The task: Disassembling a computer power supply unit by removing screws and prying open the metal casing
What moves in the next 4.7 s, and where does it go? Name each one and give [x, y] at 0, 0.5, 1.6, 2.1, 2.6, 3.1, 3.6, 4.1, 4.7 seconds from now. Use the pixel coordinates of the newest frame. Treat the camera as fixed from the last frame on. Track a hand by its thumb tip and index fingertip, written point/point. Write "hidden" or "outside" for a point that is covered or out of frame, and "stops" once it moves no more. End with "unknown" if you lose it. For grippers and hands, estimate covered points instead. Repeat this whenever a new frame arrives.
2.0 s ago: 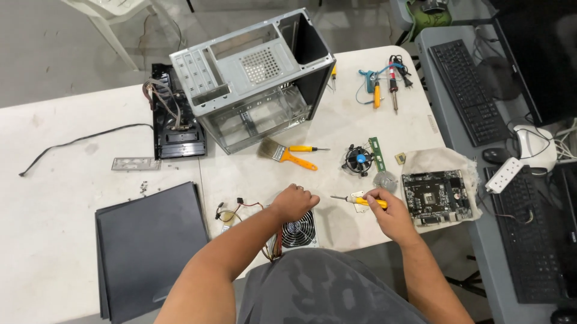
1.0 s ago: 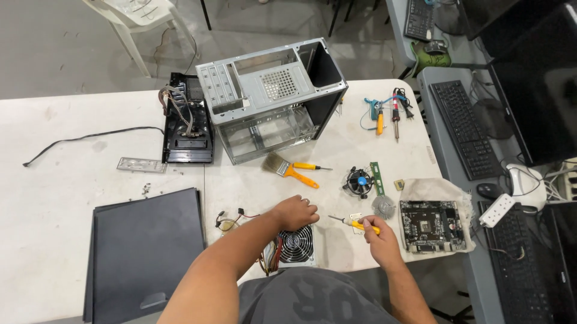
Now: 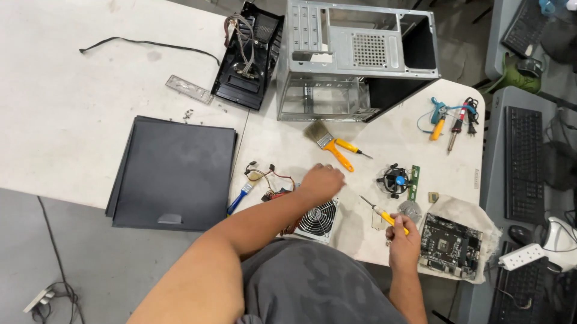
yellow-handled screwdriver: [386, 217] [375, 222] [359, 177] [370, 187] [360, 184] [324, 192] [316, 188] [315, 186] [311, 198]
stack of black case side panels: [176, 174] [176, 174] [149, 172] [40, 164] [54, 141] [62, 142] stops
left hand: [337, 181]/[332, 181] [205, 118]/[197, 119] [74, 218]/[81, 225] [48, 236]/[45, 237] [55, 202]/[64, 207] [256, 190]/[255, 181] [299, 191]/[298, 182] stops
right hand: [399, 217]/[390, 218] [390, 224]/[381, 224] [372, 176]/[366, 175] [386, 188]/[379, 187] [375, 183]/[366, 184] [333, 187]/[332, 188] [320, 180]/[323, 185] [319, 179]/[322, 186] [311, 192]/[316, 196]

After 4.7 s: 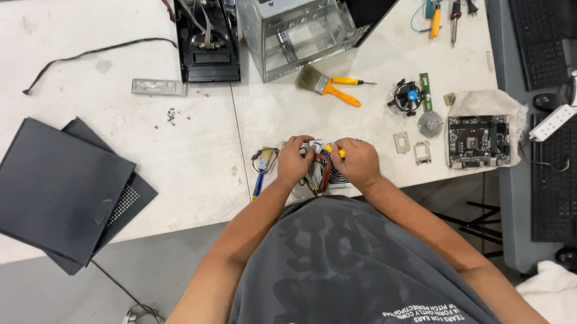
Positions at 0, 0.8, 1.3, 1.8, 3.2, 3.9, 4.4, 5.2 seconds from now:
yellow-handled screwdriver: [332, 149] [324, 127] [319, 139] hidden [353, 121] [388, 137] [393, 139] [383, 148]
left hand: [314, 145]/[312, 139] [316, 144]/[314, 141] [315, 144]/[311, 140] [319, 144]/[315, 141] [316, 143]/[314, 144] [201, 140]/[202, 147] [168, 128]/[169, 132] [195, 143]/[195, 143]
right hand: [331, 143]/[337, 146] [319, 132]/[325, 122] [319, 140]/[309, 124] [326, 123]/[325, 110] [350, 124]/[346, 120] [404, 137]/[399, 135] [408, 139]/[403, 137] [396, 144]/[392, 144]

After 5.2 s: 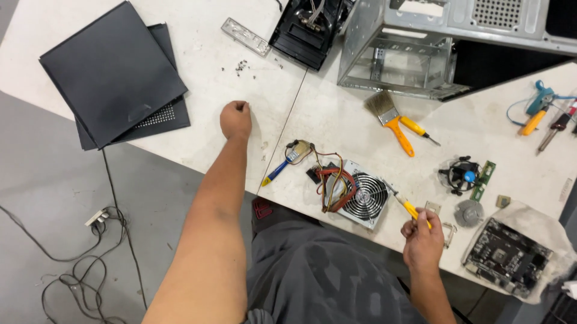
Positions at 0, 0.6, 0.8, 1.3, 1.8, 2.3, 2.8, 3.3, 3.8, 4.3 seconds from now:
yellow-handled screwdriver: [408, 208] [419, 212] [421, 212] [414, 205] [418, 208] [402, 234] [398, 241] [399, 240] [399, 239] hidden
left hand: [245, 104]/[244, 104] [233, 69]/[235, 71] [229, 68]/[231, 72] [251, 119]/[248, 118] [276, 165]/[275, 156] [367, 225]/[377, 210] [368, 225]/[376, 211] [370, 226]/[376, 211] [369, 226]/[375, 212] [369, 226]/[372, 220]
right hand: [424, 213]/[419, 209] [436, 219]/[429, 217] [437, 219]/[431, 217] [432, 213]/[425, 211] [441, 212]/[430, 207] [407, 232]/[406, 230] [400, 240]/[401, 239] [401, 239]/[403, 239] [393, 239]/[394, 233] [394, 245]/[391, 237]

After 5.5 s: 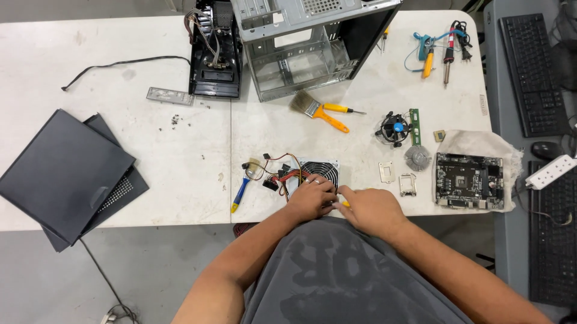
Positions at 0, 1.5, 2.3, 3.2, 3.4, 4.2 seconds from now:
yellow-handled screwdriver: [344, 203] [343, 204] [374, 189] [390, 186] [388, 186] [380, 177]
right hand: [341, 207]/[339, 192] [348, 210]/[344, 199] [381, 189]/[378, 184] [400, 183]/[395, 184] [399, 183]/[394, 184] [391, 173]/[384, 174]

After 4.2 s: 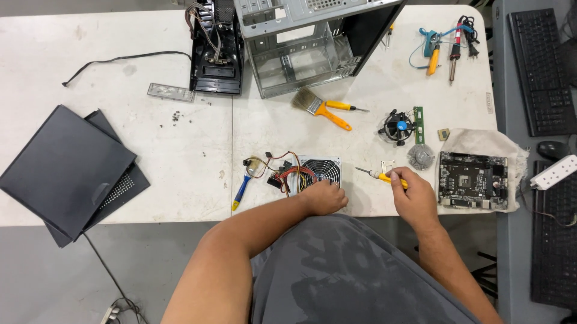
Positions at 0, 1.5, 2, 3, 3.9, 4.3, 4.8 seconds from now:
yellow-handled screwdriver: [383, 177] [387, 181] [383, 177] [327, 199] [307, 198] [367, 172] [366, 180]
left hand: [339, 202]/[338, 200] [294, 156]/[291, 153] [198, 160]/[197, 162] [307, 198]/[291, 168] [281, 194]/[274, 189] stops
right hand: [395, 173]/[388, 174] [399, 178]/[393, 179] [394, 173]/[388, 174] [330, 196]/[328, 193] [304, 197]/[305, 193] [374, 153]/[367, 162] [319, 199]/[324, 164]

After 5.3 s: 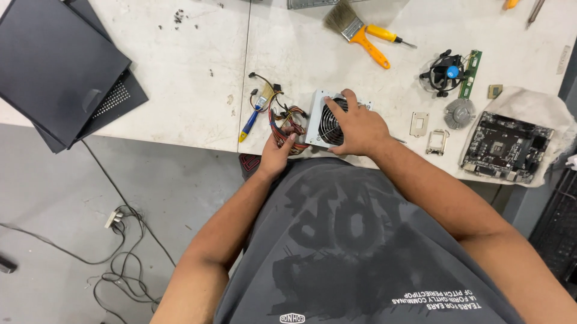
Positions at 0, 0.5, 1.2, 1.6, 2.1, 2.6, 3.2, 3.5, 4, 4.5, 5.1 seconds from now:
yellow-handled screwdriver: [397, 140] [394, 137] hidden hidden hidden hidden hidden hidden hidden hidden [432, 134]
power supply unit with cables: [335, 122] [336, 121] [329, 126] [326, 125] [332, 128] [331, 130] [328, 130] [329, 131] [328, 132] [329, 131] [343, 131]
power supply cover with fan: [340, 121] [340, 120] [358, 106] [356, 104] [363, 100] [363, 101] [362, 102] [361, 104] [360, 103] [361, 102] [412, 108]
left hand: [293, 133]/[290, 128] [292, 133]/[291, 128] [294, 135]/[292, 131] [296, 135]/[291, 130] [301, 122]/[304, 129] [305, 121]/[302, 120] [305, 120]/[300, 121] [310, 120]/[308, 117] [307, 119]/[304, 118] [311, 120]/[311, 118] [348, 109]/[350, 105]
right hand: [332, 153]/[328, 100] [331, 153]/[329, 108] [349, 143]/[356, 94] [340, 136]/[363, 93] [341, 129]/[374, 90] [339, 133]/[375, 93] [339, 132]/[373, 94] [341, 133]/[372, 94] [340, 132]/[371, 94] [341, 132]/[372, 94] [431, 101]/[423, 87]

